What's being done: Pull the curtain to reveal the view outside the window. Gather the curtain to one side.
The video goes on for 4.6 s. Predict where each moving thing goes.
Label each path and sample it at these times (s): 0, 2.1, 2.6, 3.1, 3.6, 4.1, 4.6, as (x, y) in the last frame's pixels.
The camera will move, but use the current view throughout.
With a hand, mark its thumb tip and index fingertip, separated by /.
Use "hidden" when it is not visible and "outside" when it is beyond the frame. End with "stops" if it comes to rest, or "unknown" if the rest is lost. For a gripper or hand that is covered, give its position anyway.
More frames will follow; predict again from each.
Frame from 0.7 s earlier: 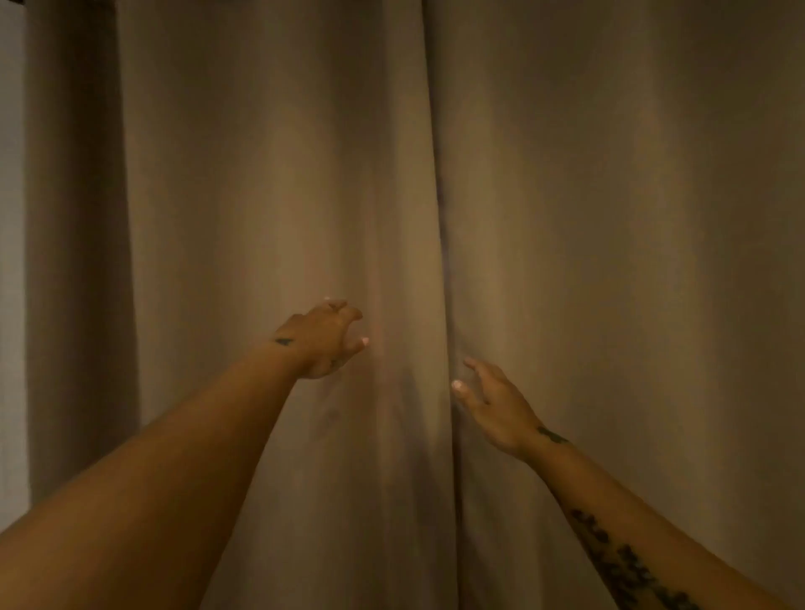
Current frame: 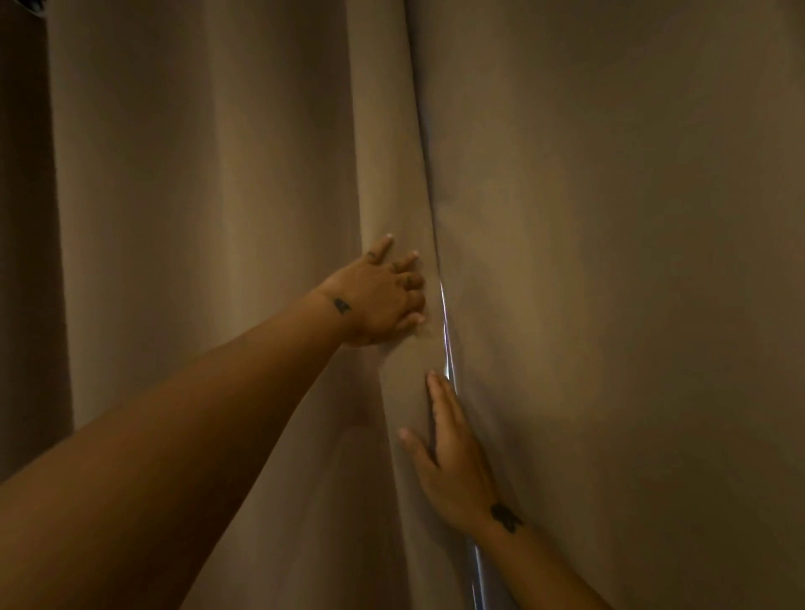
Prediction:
brown curtain panel: (239, 289) (56, 347) (16, 343) (25, 381) (58, 411) (140, 418) hidden
brown curtain panel: (629, 302) (629, 302) (629, 302) (629, 302) (629, 302) (629, 302) (692, 311)
left hand: (426, 316)/(430, 297) (61, 359)/(81, 331) (14, 362)/(27, 341) (19, 368)/(38, 340) (114, 406)/(131, 392) (274, 402)/(290, 374) (415, 425)/(423, 391)
right hand: (396, 424)/(432, 367) (33, 443)/(62, 407) outside/(16, 413) (5, 456)/(28, 426) (145, 475)/(190, 441) (320, 388)/(349, 345) (443, 327)/(436, 282)

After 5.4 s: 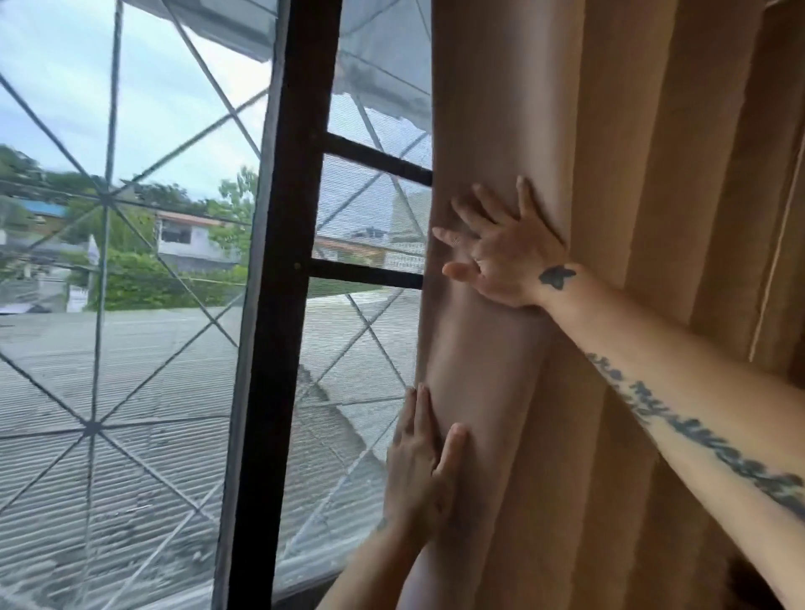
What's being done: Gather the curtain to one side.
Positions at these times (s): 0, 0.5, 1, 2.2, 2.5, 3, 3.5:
brown curtain panel: (597, 302) (657, 327) (656, 333) (696, 336) (699, 341) (723, 338) (716, 333)
left hand: (462, 428)/(419, 376) (593, 404)/(533, 371) (621, 392)/(582, 363) (649, 394)/(602, 366) (652, 394)/(604, 365) (683, 395)/(624, 368) (683, 404)/(621, 376)
right hand: (441, 263)/(433, 221) (548, 289)/(538, 252) (594, 297)/(585, 263) (642, 284)/(642, 252) (645, 285)/(646, 255) (667, 294)/(665, 267) (669, 313)/(659, 283)

